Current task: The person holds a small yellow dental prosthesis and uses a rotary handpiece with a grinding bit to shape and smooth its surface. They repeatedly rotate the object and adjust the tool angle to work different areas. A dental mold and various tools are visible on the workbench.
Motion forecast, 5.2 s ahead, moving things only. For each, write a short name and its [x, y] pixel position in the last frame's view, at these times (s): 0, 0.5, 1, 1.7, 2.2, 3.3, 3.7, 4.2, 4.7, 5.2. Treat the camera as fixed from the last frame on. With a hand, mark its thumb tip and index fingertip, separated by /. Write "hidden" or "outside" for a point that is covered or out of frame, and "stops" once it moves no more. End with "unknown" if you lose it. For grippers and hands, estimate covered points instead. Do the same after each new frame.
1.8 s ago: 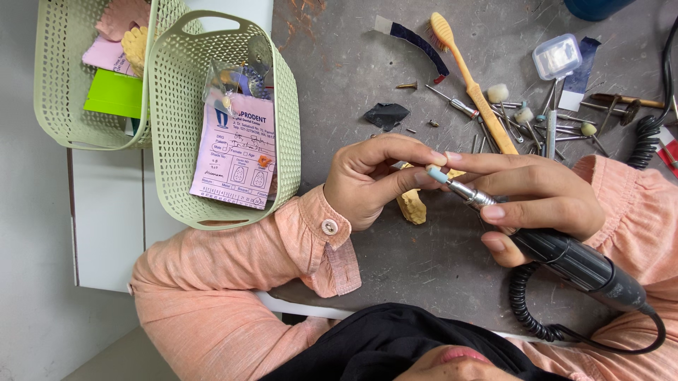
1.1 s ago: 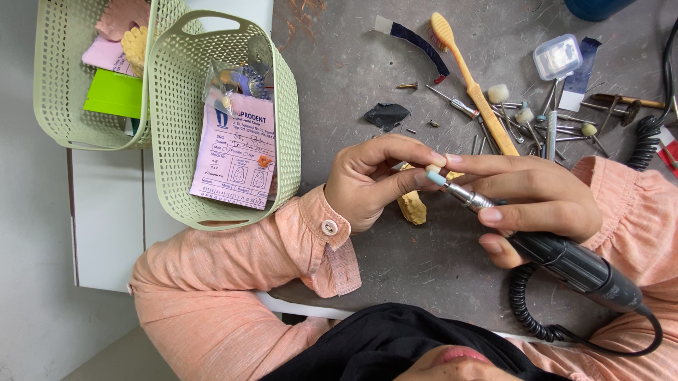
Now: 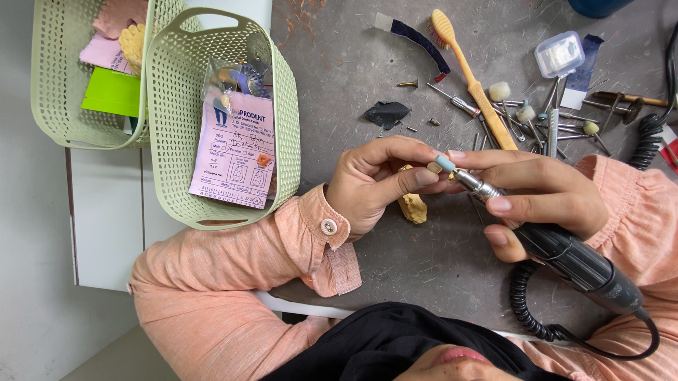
right hand: [486, 227]/[495, 203] [485, 230]/[491, 208] [501, 224]/[504, 195] [492, 220]/[501, 190] [485, 224]/[488, 197] [487, 222]/[490, 195] [487, 222]/[493, 193] [482, 222]/[486, 194] stops

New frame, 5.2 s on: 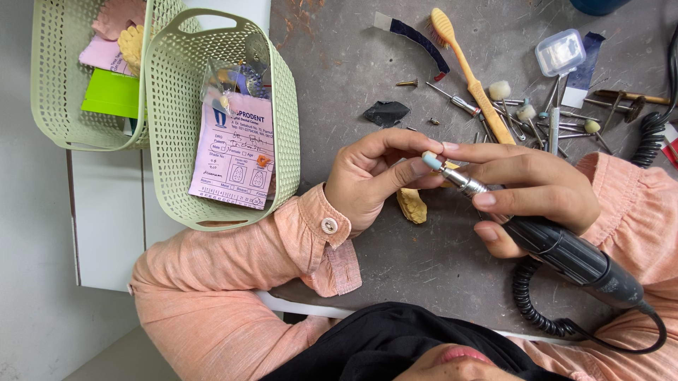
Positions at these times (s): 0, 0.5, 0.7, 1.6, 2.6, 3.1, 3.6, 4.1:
black rotary handpiece with blue bit: [537, 235] [543, 232] [540, 237] [536, 204] [518, 214] [488, 209] [496, 217] [495, 213]
small pale yellow dental crown: [429, 156] [428, 158] [428, 158] [424, 150] [422, 148] [420, 147] [428, 152] [415, 140]
left hand: [421, 167]/[433, 151] [422, 169]/[430, 151] [422, 170]/[431, 152] [418, 163]/[421, 144] [419, 160]/[421, 143] [417, 158]/[420, 141] [426, 162]/[429, 141] [415, 152]/[415, 136]
right hand: [478, 222]/[485, 196] [484, 222]/[486, 194] [480, 224]/[486, 200] [486, 234]/[482, 179] [454, 221]/[466, 185] [442, 178]/[448, 168] [520, 192]/[521, 183] [535, 207]/[512, 175]

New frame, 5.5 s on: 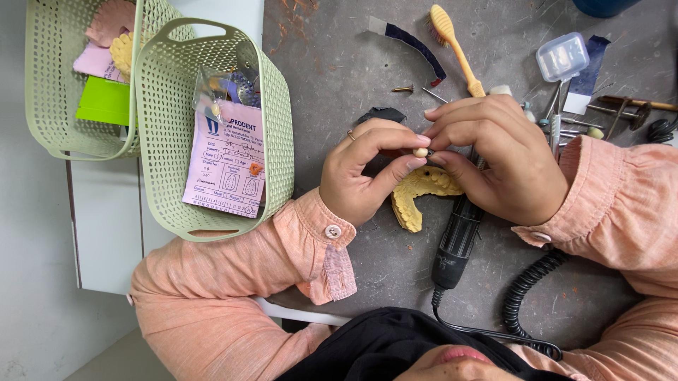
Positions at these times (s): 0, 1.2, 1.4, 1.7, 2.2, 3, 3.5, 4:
small pale yellow dental crown: [421, 152] [425, 154] [426, 155] [426, 157] [426, 158] [426, 161] [428, 164] [430, 167]
left hand: [418, 162]/[417, 140] [421, 157]/[422, 141] [422, 158]/[423, 142] [422, 161]/[424, 145] [423, 163]/[422, 147] [424, 167]/[422, 151] [428, 169]/[425, 152] [430, 174]/[429, 158]
right hand: [434, 156]/[440, 143] [434, 147]/[450, 135] [434, 150]/[448, 137] [434, 151]/[449, 138] [435, 155]/[451, 145] [436, 160]/[458, 149] [434, 162]/[453, 151] [432, 166]/[451, 155]

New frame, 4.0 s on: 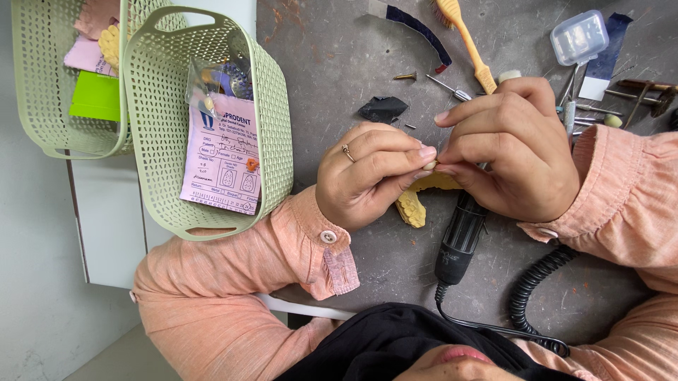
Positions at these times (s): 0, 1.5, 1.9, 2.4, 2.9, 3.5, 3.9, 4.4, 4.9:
small pale yellow dental crown: [429, 165] [430, 161] [429, 161] [427, 161] [428, 174] stops
left hand: [430, 172]/[427, 156] [423, 168]/[429, 150] [426, 170]/[426, 151] [429, 173]/[421, 153] [434, 191]/[416, 170] [435, 198]/[414, 171] [434, 201]/[416, 177] [431, 198]/[421, 172] [432, 190]/[425, 164]
right hand: [432, 164]/[452, 153] [441, 171]/[448, 151] [446, 167]/[448, 153] [447, 168]/[448, 155] [440, 170]/[448, 161] [433, 180]/[443, 164] [438, 178]/[445, 166] stops

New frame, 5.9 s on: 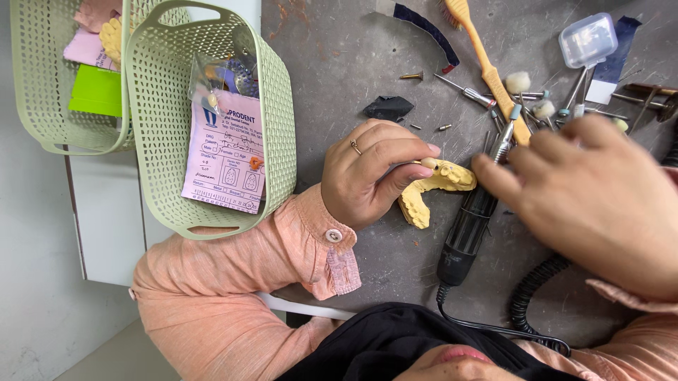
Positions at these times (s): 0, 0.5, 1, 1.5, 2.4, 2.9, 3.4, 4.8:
black rotary handpiece with blue bit: [482, 198] [492, 192] [621, 231] [561, 232] [581, 233] [588, 238] stops
left hand: [432, 173]/[425, 148] [429, 173]/[422, 151] [432, 179]/[430, 157] [430, 184]/[432, 164] stops
right hand: [521, 181]/[483, 141] [522, 155]/[526, 150] [544, 211]/[571, 149] [499, 207]/[535, 168] [499, 210]/[527, 176] [496, 211]/[529, 178] [495, 208]/[528, 175] [498, 215]/[529, 182]

